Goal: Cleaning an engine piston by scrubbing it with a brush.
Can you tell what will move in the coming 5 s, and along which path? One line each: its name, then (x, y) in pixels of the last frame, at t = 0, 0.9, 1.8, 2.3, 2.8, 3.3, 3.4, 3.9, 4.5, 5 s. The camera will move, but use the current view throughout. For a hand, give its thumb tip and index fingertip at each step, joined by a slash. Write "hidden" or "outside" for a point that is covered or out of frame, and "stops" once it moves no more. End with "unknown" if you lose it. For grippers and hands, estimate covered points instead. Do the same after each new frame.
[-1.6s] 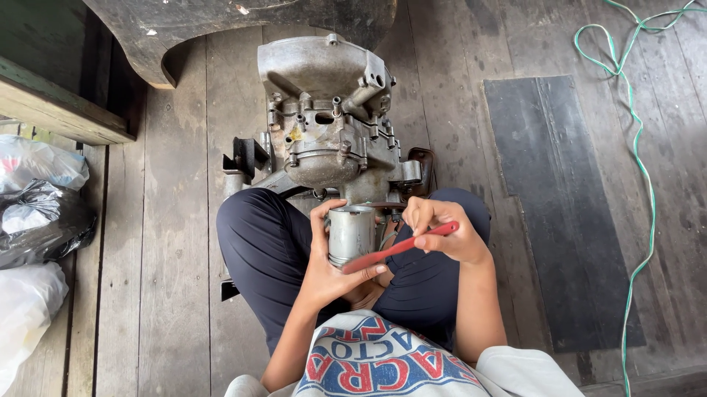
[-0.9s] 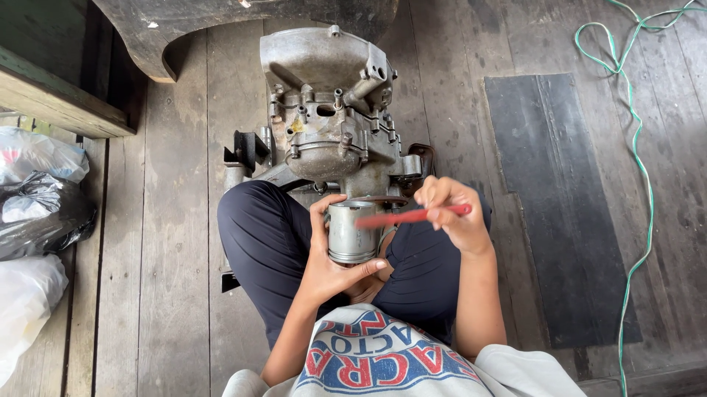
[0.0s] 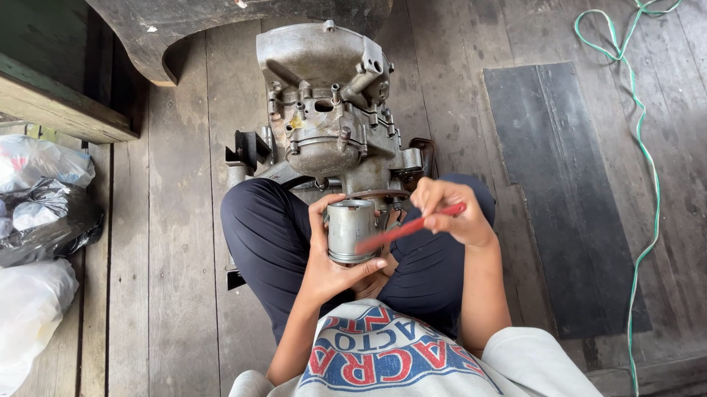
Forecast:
silver metal piston: (351, 230) (355, 228) (352, 226) (353, 227) (361, 236) (380, 251) (383, 254) (376, 259) (365, 259) (381, 253)
red-handled brush: (410, 227) (406, 233) (407, 224) (406, 221) (409, 241) (425, 251) (426, 251) (416, 256) (415, 246) (423, 244)
left hand: (387, 262)/(341, 198) (391, 259)/(346, 194) (386, 256)/(341, 194) (385, 256)/(341, 196) (397, 267)/(352, 205) (414, 278)/(373, 214) (420, 283)/(377, 219) (414, 287)/(371, 226) (404, 286)/(357, 223) (418, 278)/(372, 217)
right hand: (419, 221)/(426, 218) (416, 226)/(425, 224) (419, 219)/(429, 216) (419, 219)/(428, 216) (420, 231)/(427, 227) (437, 242)/(440, 232) (438, 242)/(439, 231) (429, 245)/(428, 233) (428, 237)/(429, 226) (434, 234)/(435, 223)

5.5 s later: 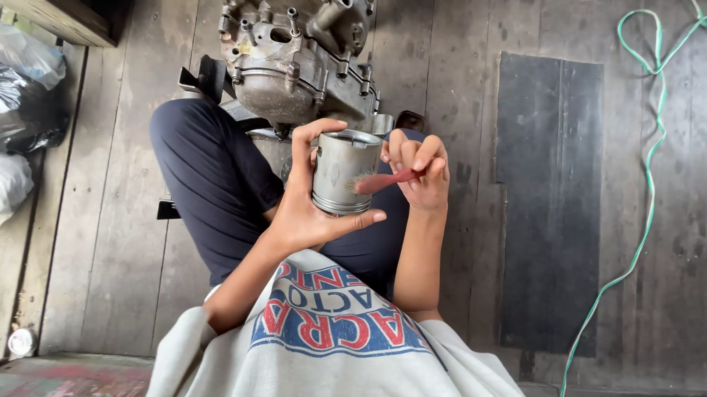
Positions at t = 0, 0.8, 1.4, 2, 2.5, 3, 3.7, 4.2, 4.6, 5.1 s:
silver metal piston: (346, 171) (288, 173) (310, 167) (314, 162) (307, 159) (302, 159) (303, 157) stops
red-handled brush: (395, 178) (361, 168) (390, 172) (389, 169) (378, 183) (378, 190) (392, 169) (388, 175) (392, 167) (392, 163)
left hand: (387, 215)/(339, 124) (318, 220)/(292, 138) (337, 212)/(310, 130) (345, 206)/(314, 125) (340, 203)/(308, 122) (336, 205)/(305, 121) (336, 203)/(304, 121) (337, 203)/(306, 123) (335, 206)/(304, 122) (340, 205)/(310, 121)
right hand: (445, 164)/(417, 168) (389, 149)/(376, 161) (413, 173)/(405, 171) (410, 170)/(403, 171) (398, 180)/(392, 181) (397, 180)/(392, 186) (413, 162)/(405, 170) (409, 166)/(401, 174) (414, 161)/(405, 168) (416, 154)/(405, 164)

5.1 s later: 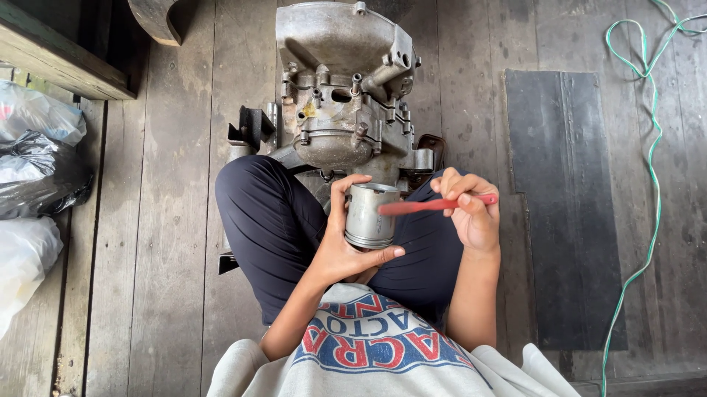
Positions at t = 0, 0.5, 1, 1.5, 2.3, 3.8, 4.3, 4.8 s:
red-handled brush: (437, 204) (429, 224) (432, 208) (433, 211) (436, 211) (438, 213) (434, 222) (433, 222)
right hand: (460, 195)/(449, 204) (448, 215)/(439, 218) (454, 202)/(445, 208) (454, 203)/(445, 208) (456, 201)/(447, 208) (460, 203)/(450, 209) (455, 210)/(445, 216) (454, 211)/(445, 216)

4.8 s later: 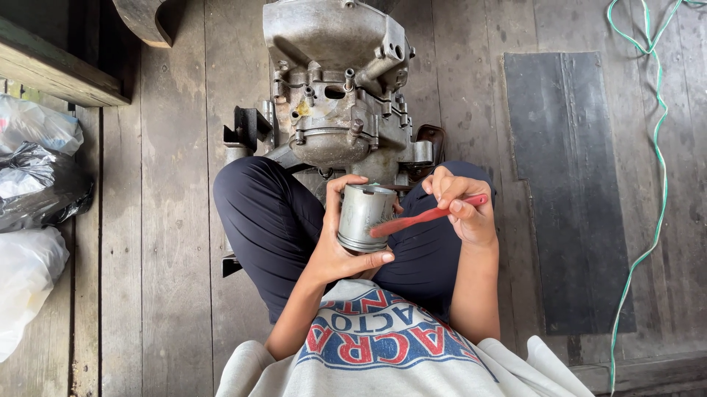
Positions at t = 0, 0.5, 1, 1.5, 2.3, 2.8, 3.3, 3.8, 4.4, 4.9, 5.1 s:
red-handled brush: (429, 215) (433, 201) (430, 207) (430, 206) (427, 222) (427, 220) (429, 217) (438, 196) (426, 218) (423, 224) (426, 216)
left hand: (402, 257)/(369, 184) (400, 258)/(365, 183) (401, 261)/(365, 185) (401, 262)/(366, 184) (402, 258)/(365, 183) (403, 259)/(366, 183) (403, 259)/(364, 184) (399, 262)/(361, 186) (396, 251)/(358, 179) (398, 259)/(362, 184) (398, 254)/(355, 177)
right hand: (450, 203)/(441, 209) (458, 190)/(447, 198) (452, 197)/(444, 203) (452, 197)/(444, 203) (444, 208)/(438, 215) (447, 205)/(440, 212) (448, 204)/(440, 209) (463, 183)/(455, 196) (444, 202)/(440, 210) (440, 205)/(435, 212) (447, 196)/(441, 205)

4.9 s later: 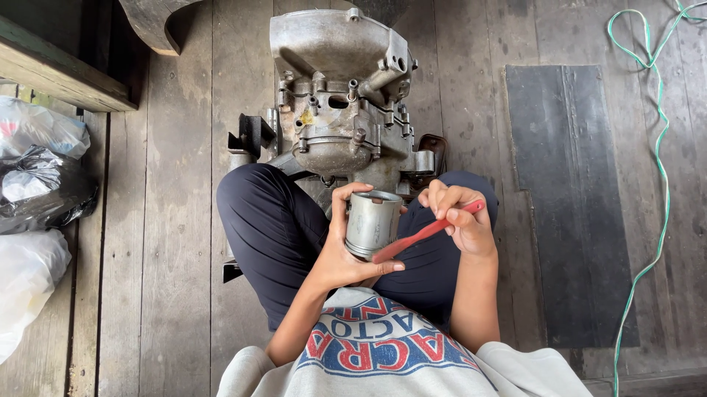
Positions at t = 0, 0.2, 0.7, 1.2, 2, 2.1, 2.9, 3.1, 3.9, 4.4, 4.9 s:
red-handled brush: (429, 230) (431, 223) (426, 218) (425, 247) (424, 234) (426, 235) (439, 201) (435, 210) (422, 223) (436, 204) (422, 225)
right hand: (445, 213)/(440, 219) (453, 204)/(447, 212) (451, 204)/(442, 215) (442, 222)/(440, 235) (445, 209)/(440, 225) (445, 209)/(440, 225) (475, 181)/(463, 203) (468, 183)/(455, 208) (450, 192)/(437, 219) (472, 182)/(456, 206) (445, 191)/(437, 219)

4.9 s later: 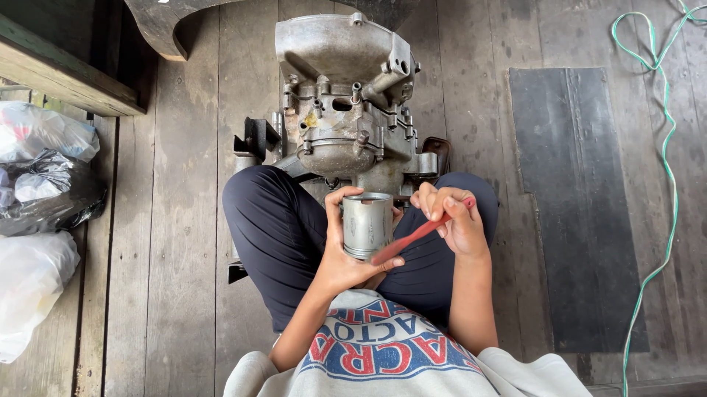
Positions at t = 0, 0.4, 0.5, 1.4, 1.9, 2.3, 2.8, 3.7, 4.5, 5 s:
red-handled brush: (423, 229) (424, 227) (425, 227) (432, 206) (419, 228) (427, 211) (429, 202) (423, 212) (412, 208) (398, 238)
left hand: (404, 258)/(360, 192) (402, 259)/(355, 192) (404, 260)/(357, 191) (407, 265)/(363, 197) (399, 256)/(353, 192) (402, 259)/(358, 195) (408, 260)/(365, 194) (399, 260)/(360, 191) (388, 255)/(347, 189) (390, 258)/(352, 196)
right hand: (445, 195)/(438, 223) (452, 198)/(439, 223) (455, 197)/(440, 221) (466, 183)/(448, 207) (440, 197)/(430, 223) (459, 186)/(440, 209) (464, 182)/(443, 202) (453, 184)/(435, 207) (439, 179)/(427, 205) (422, 198)/(412, 228)

